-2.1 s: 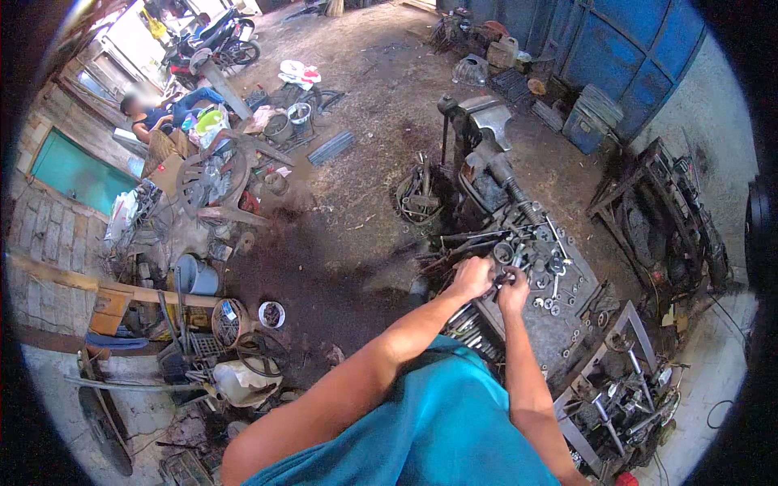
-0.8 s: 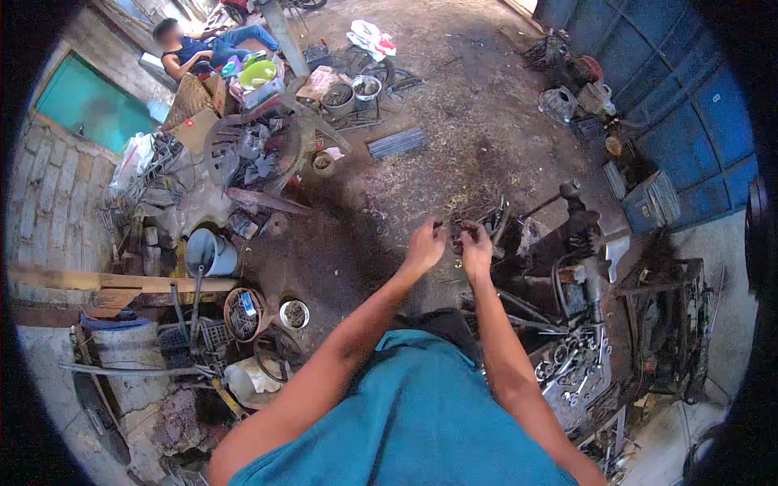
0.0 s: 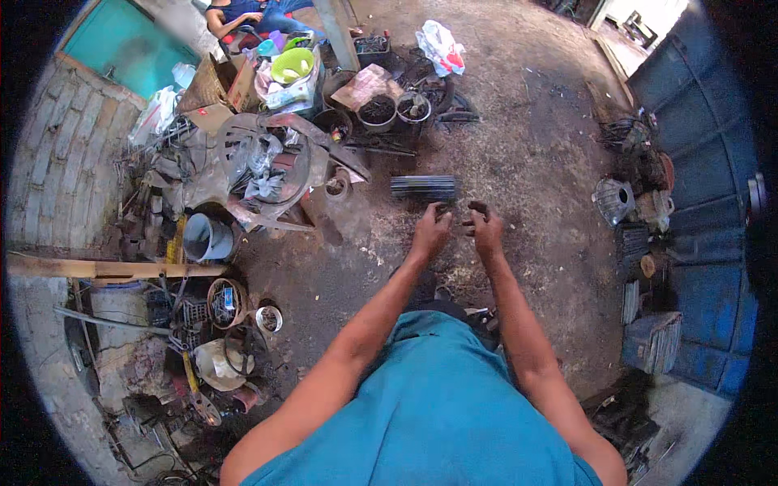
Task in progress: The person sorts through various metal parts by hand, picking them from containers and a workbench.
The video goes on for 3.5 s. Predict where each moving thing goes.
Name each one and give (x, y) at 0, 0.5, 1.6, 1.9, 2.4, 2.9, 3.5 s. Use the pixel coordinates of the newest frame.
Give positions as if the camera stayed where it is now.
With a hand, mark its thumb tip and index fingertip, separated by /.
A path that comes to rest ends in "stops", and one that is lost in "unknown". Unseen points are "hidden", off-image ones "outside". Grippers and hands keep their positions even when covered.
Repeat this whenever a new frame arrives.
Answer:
pale cast metal housing: hidden hidden (415, 105) (415, 105) (413, 109) (390, 95) (373, 116)
left hand: (447, 212)/(441, 203) (446, 133)/(437, 132) (435, 97)/(428, 102) (416, 119)/(410, 120) (405, 126)/(405, 133) stops
right hand: (472, 209)/(471, 203) (472, 123)/(470, 121) (437, 76)/(435, 77) (424, 95)/(419, 94) (415, 101)/(408, 100) (396, 90)/(391, 88) (408, 103)/(404, 104)

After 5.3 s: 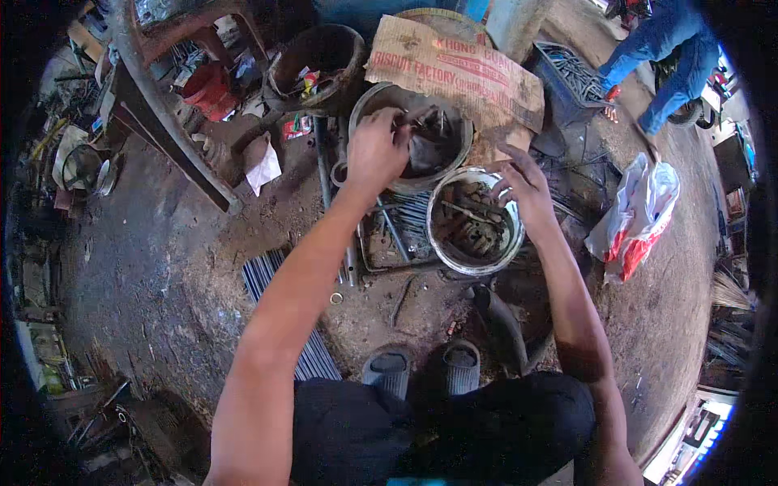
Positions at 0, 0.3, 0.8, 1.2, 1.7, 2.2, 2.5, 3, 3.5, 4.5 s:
metal fitting with long thin shaft: (469, 214) (469, 214) (463, 211) (477, 201) (478, 148) (418, 115) (418, 131) (418, 143) stops
left hand: (404, 128)/(397, 113) (403, 147)/(405, 134) (434, 176)/(440, 163) (431, 175)/(434, 162) (467, 173)/(464, 158) (415, 132)/(413, 120) (417, 138)/(415, 119) (469, 207)/(475, 192) (464, 227)/(469, 214) (471, 188)/(474, 178)
right hand: (505, 166)/(500, 148) (492, 178)/(486, 161) (476, 224)/(478, 214) (487, 209)/(487, 204) (483, 151)/(481, 146) (484, 150)/(480, 138) (486, 154)/(483, 141) (490, 191)/(488, 180) (490, 240)/(484, 234) (514, 180)/(511, 176)

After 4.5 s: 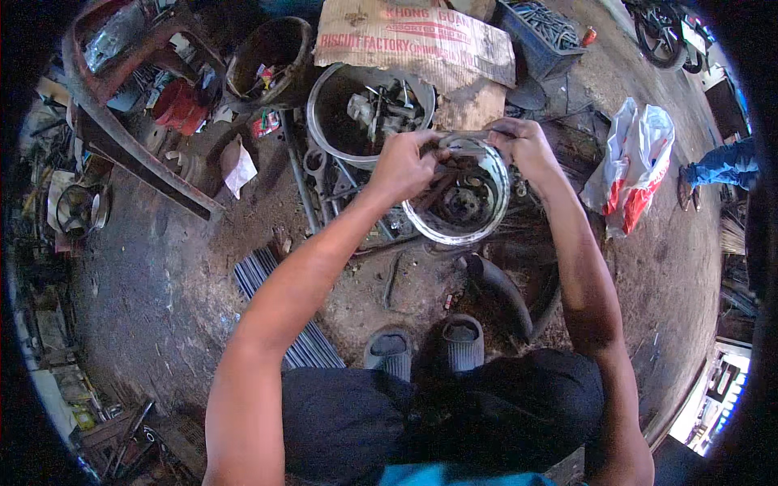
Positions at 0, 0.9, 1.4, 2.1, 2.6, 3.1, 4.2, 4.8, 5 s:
dark steel pin: (466, 141) (376, 116) (371, 121) hidden hidden hidden hidden hidden hidden
short rusty metal piece: hidden hidden hidden hidden hidden hidden (430, 129) (387, 129) (387, 129)
left hand: (439, 153)/(442, 143) (355, 126)/(352, 112) (365, 130)/(362, 113) (429, 191)/(437, 160) (418, 190)/(430, 154) (430, 185)/(438, 144) (411, 146)/(410, 111) (424, 195)/(427, 179) (422, 197)/(425, 190)
right hand: (487, 138)/(483, 135) (401, 109)/(401, 101) (411, 116)/(410, 103) (455, 154)/(451, 140) (451, 190)/(451, 180) (449, 171)/(449, 162) (438, 126)/(433, 119) (455, 157)/(453, 150) (457, 166)/(455, 160)

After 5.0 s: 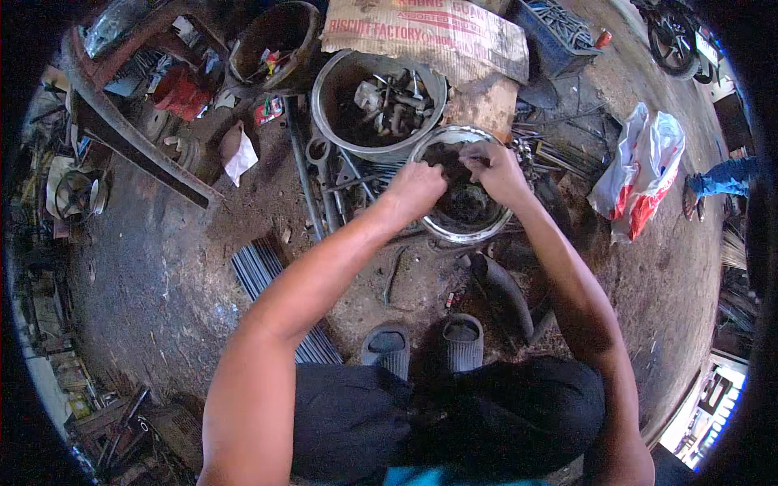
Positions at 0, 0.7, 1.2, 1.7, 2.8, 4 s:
rusty metal lever with ring: hidden (456, 176) (460, 162) (449, 123) (389, 118) hidden
left hand: (430, 191)/(433, 184) (446, 184)/(443, 173) (452, 158)/(460, 156) (451, 139)/(450, 121) (376, 119)/(374, 106) (433, 203)/(435, 171)
right hand: (467, 162)/(466, 155) (469, 168)/(465, 156) (469, 161)/(463, 153) (463, 136)/(458, 111) (424, 136)/(419, 119) (480, 174)/(477, 161)

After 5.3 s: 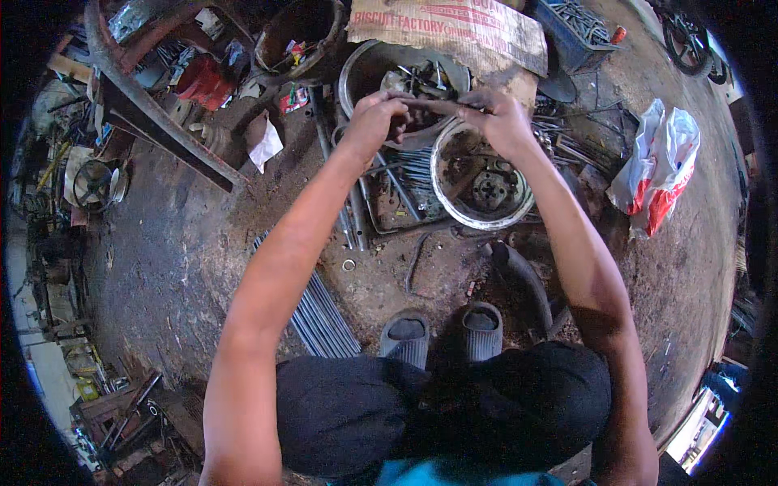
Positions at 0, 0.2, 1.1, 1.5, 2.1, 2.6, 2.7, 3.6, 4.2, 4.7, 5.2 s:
bent rusty rod: (463, 181) (463, 181) (463, 181) hidden hidden hidden (480, 155) (420, 79) (420, 98) (426, 109) (426, 109)
left hand: (403, 107)/(412, 100) (392, 110)/(395, 95) (465, 152)/(462, 144) (467, 195)/(468, 188) (460, 191)/(465, 167) (472, 161)/(459, 157) (470, 143)/(459, 145) (400, 86)/(396, 76) (405, 88)/(411, 81) (471, 140)/(470, 125) (462, 172)/(468, 149)
right hand: (462, 113)/(466, 105) (458, 92)/(461, 83) (485, 131)/(482, 123) (499, 162)/(497, 157) (499, 168)/(499, 161) (498, 167)/(496, 156) (499, 160)/(497, 149) (466, 88)/(465, 69) (476, 91)/(472, 72) (502, 113)/(493, 103) (524, 136)/(515, 128)

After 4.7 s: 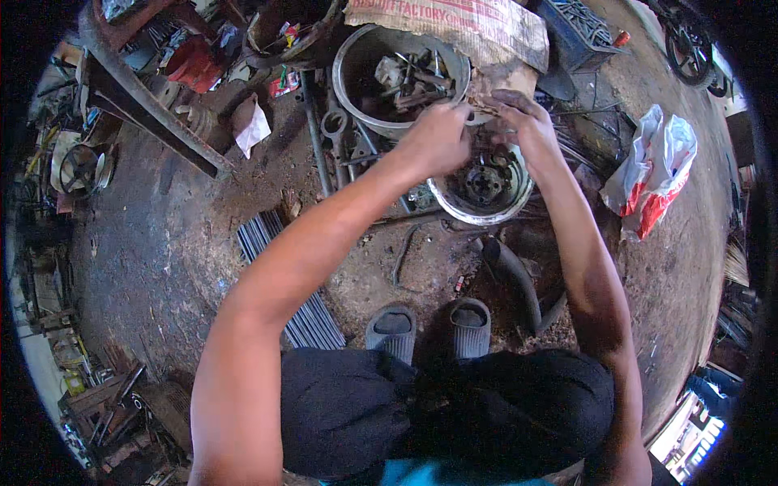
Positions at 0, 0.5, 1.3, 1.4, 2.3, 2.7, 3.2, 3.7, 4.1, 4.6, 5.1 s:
flat rusty bar: hidden hidden (488, 143) (490, 139) (406, 67) (413, 102) stops
curled dark rubber strip: hidden hidden hidden hidden hidden hidden hidden (480, 152) (491, 127) (486, 97) (404, 74)
left hand: (466, 131)/(466, 116) (454, 164)/(462, 141) (479, 155)/(477, 141) (482, 153)/(480, 138) (383, 69)/(378, 50) (359, 77)/(353, 59) (448, 125)/(451, 112) (454, 174)/(467, 158) (457, 148)/(461, 114) (459, 101)/(461, 96) (346, 54)/(345, 51)
right hand: (501, 106)/(491, 95) (521, 130)/(512, 122) (498, 134)/(496, 122) (497, 134)/(496, 122) (442, 82)/(440, 67) (450, 99)/(445, 85) (483, 135)/(479, 125) (502, 175)/(497, 166) (518, 143)/(509, 119) (503, 102)/(501, 81) (453, 92)/(454, 46)

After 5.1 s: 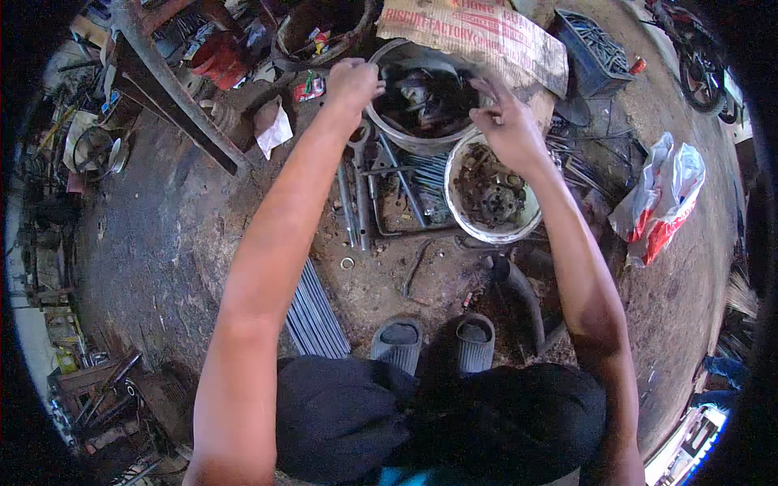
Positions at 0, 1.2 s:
left hand: (376, 65)/(375, 62) (499, 200)/(497, 193)
right hand: (477, 112)/(482, 67) (516, 207)/(523, 203)

